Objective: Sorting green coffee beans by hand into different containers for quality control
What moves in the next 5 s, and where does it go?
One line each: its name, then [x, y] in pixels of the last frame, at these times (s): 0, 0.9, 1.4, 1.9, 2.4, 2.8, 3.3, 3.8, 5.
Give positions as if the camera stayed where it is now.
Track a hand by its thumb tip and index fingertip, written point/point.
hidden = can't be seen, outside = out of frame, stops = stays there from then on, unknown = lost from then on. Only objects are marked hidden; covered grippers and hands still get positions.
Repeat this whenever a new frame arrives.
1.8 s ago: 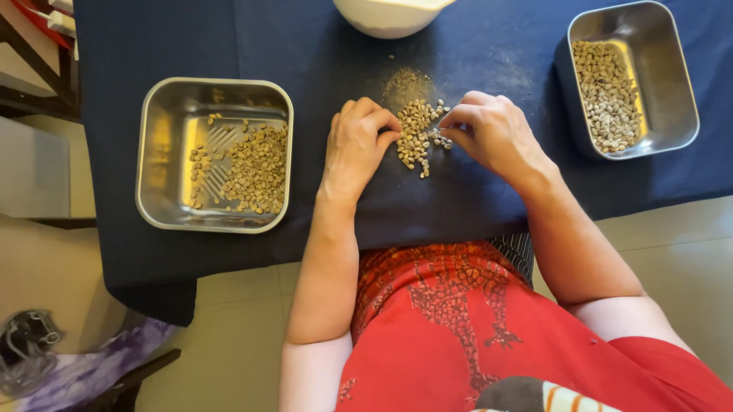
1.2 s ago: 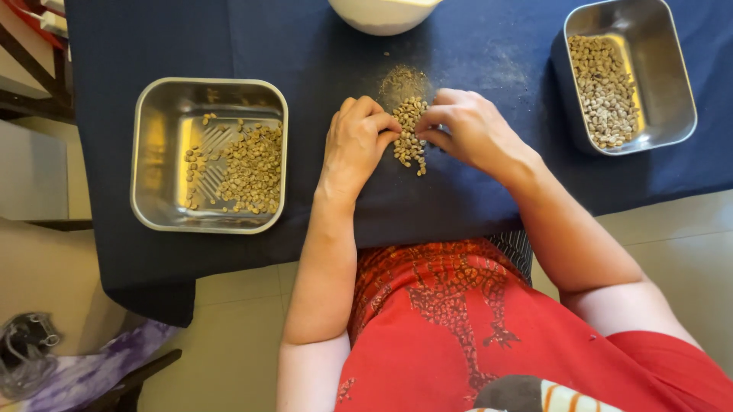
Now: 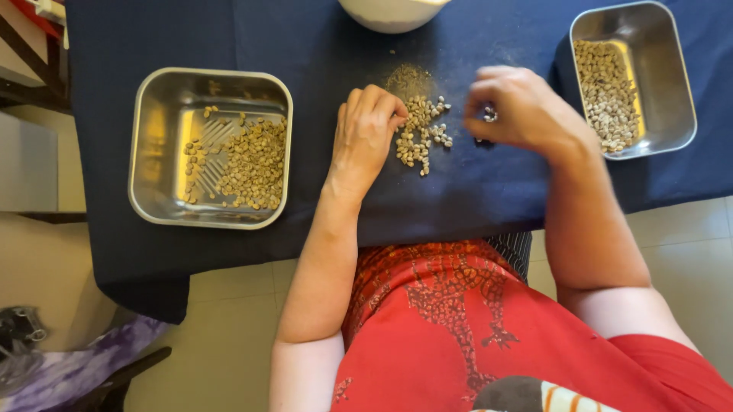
left hand: [404, 122]/[399, 119] [416, 137]/[409, 131] [412, 130]/[402, 127] [397, 108]/[385, 110] [391, 111]/[382, 110] [399, 122]/[396, 115] [422, 113]/[416, 114] [432, 121]/[428, 121] [405, 121]/[411, 118]
right hand: [473, 123]/[473, 122] [482, 119]/[482, 117] [427, 154]/[433, 153] [415, 160]/[425, 154] [418, 161]/[426, 155] [503, 127]/[504, 131] [458, 121]/[454, 107] [434, 123]/[438, 111] [433, 106]/[436, 104]

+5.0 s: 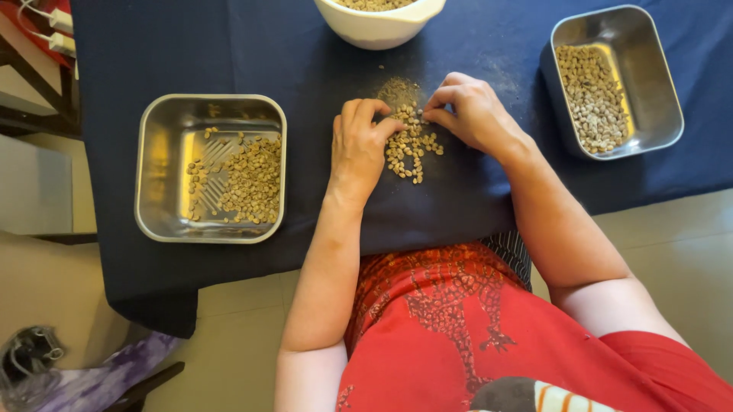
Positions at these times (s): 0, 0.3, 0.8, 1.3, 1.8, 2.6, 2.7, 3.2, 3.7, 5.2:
left hand: [396, 131]/[401, 128] [378, 123]/[399, 132] [381, 122]/[406, 129] [371, 118]/[391, 125] [370, 117]/[386, 123] [372, 119]/[386, 124] [374, 120]/[386, 125] [378, 123]/[388, 119] [374, 120]/[388, 125] [387, 134]/[387, 133]
right hand: [424, 116]/[427, 114] [427, 129]/[434, 124] [421, 128]/[430, 123] [413, 125]/[418, 118] [417, 127]/[422, 118] [470, 122]/[478, 116] [447, 118]/[454, 111] [414, 112]/[414, 109] [476, 128]/[487, 120] [426, 138]/[434, 132]

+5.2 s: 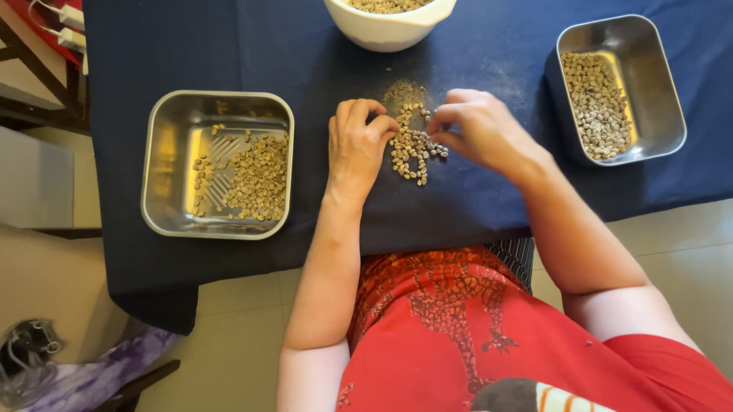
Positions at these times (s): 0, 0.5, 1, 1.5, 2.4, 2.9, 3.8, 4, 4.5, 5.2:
left hand: [393, 136]/[393, 135] [393, 134]/[391, 136] [392, 134]/[389, 135] [397, 137]/[391, 136] [422, 127]/[413, 125] [393, 129]/[393, 125] [379, 121]/[385, 125] [379, 119]/[389, 120] [379, 121]/[395, 121] [382, 124]/[394, 115]
right hand: [432, 140]/[440, 135] [410, 139]/[419, 134] [412, 143]/[420, 138] [504, 131]/[510, 128] [421, 133]/[425, 119] [493, 131]/[493, 120] [430, 140]/[438, 135] [427, 138]/[437, 132] [493, 130]/[500, 124] [446, 108]/[443, 102]

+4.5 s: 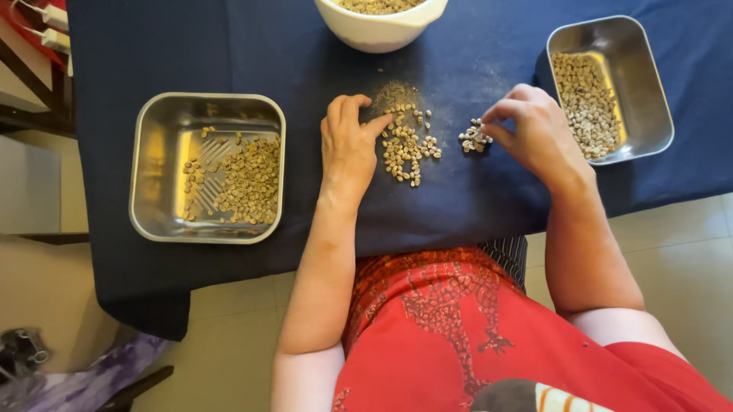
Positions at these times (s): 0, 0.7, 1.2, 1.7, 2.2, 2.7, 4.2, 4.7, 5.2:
left hand: [371, 122]/[387, 122] [374, 125]/[386, 116] [370, 127]/[378, 115] [379, 132]/[371, 128] [375, 129]/[371, 123] [378, 126]/[374, 124] [393, 148]/[389, 147] [388, 137]/[383, 138] [392, 144]/[388, 143]
right hand: [484, 131]/[491, 125] [438, 109]/[435, 104] [424, 123]/[427, 116] [409, 129]/[414, 123] [404, 136]/[408, 133] [415, 131]/[417, 128] [408, 148]/[418, 144] [455, 133]/[459, 135] [471, 137]/[472, 133]

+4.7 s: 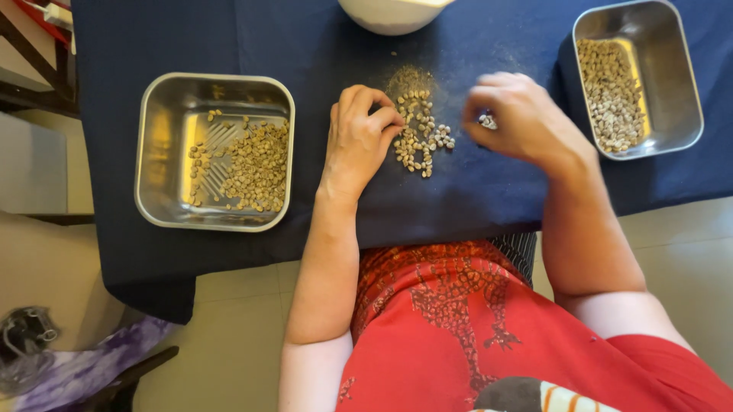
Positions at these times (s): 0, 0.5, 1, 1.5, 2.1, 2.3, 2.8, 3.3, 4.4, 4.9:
left hand: [400, 125]/[395, 126] [404, 132]/[399, 132] [409, 136]/[405, 138] [395, 125]/[396, 124] [389, 117]/[390, 113] [388, 117]/[390, 113] [393, 117]/[393, 114] [392, 119]/[393, 121] [393, 118]/[393, 119] [416, 142]/[408, 138]
right hand: [470, 122]/[474, 124] [486, 126]/[489, 123] [452, 143]/[457, 137] [438, 155]/[445, 150] [409, 132]/[412, 137] [405, 126]/[411, 132] [497, 126]/[503, 125] [479, 131]/[480, 127] [434, 140]/[439, 139] [466, 127]/[473, 126]

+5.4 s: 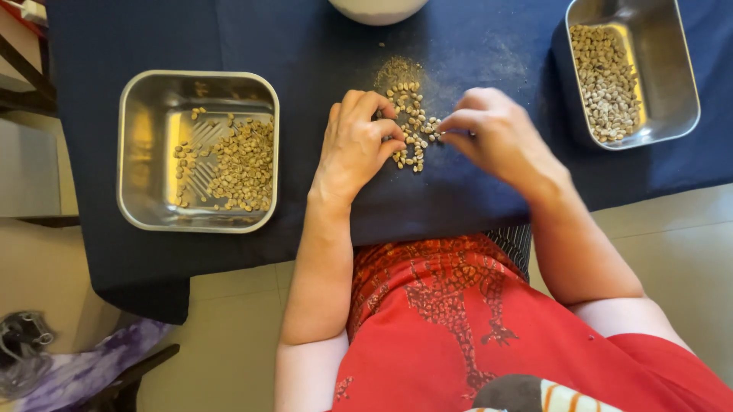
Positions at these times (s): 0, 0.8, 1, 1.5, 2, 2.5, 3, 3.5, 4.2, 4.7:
small bunch of green coffee beans: [483, 121] [483, 121] [483, 121] [483, 121] [483, 121] [483, 121] [484, 118] [488, 116] [582, 62] [604, 114]
left hand: [404, 146]/[397, 138] [398, 117]/[388, 112] [398, 115]/[385, 109] [399, 105]/[389, 102] [490, 128]/[480, 115] [459, 71]/[464, 68] [376, 81]/[379, 76] [380, 84]/[381, 80] [383, 95]/[382, 89] [394, 102]/[393, 96]
right hand: [441, 138]/[442, 133] [413, 139]/[416, 134] [405, 143]/[412, 135] [410, 143]/[412, 143] [495, 124]/[501, 121] [498, 120]/[501, 100] [452, 125]/[474, 94] [461, 108]/[481, 117] [547, 45]/[572, 78] [589, 69]/[608, 67]

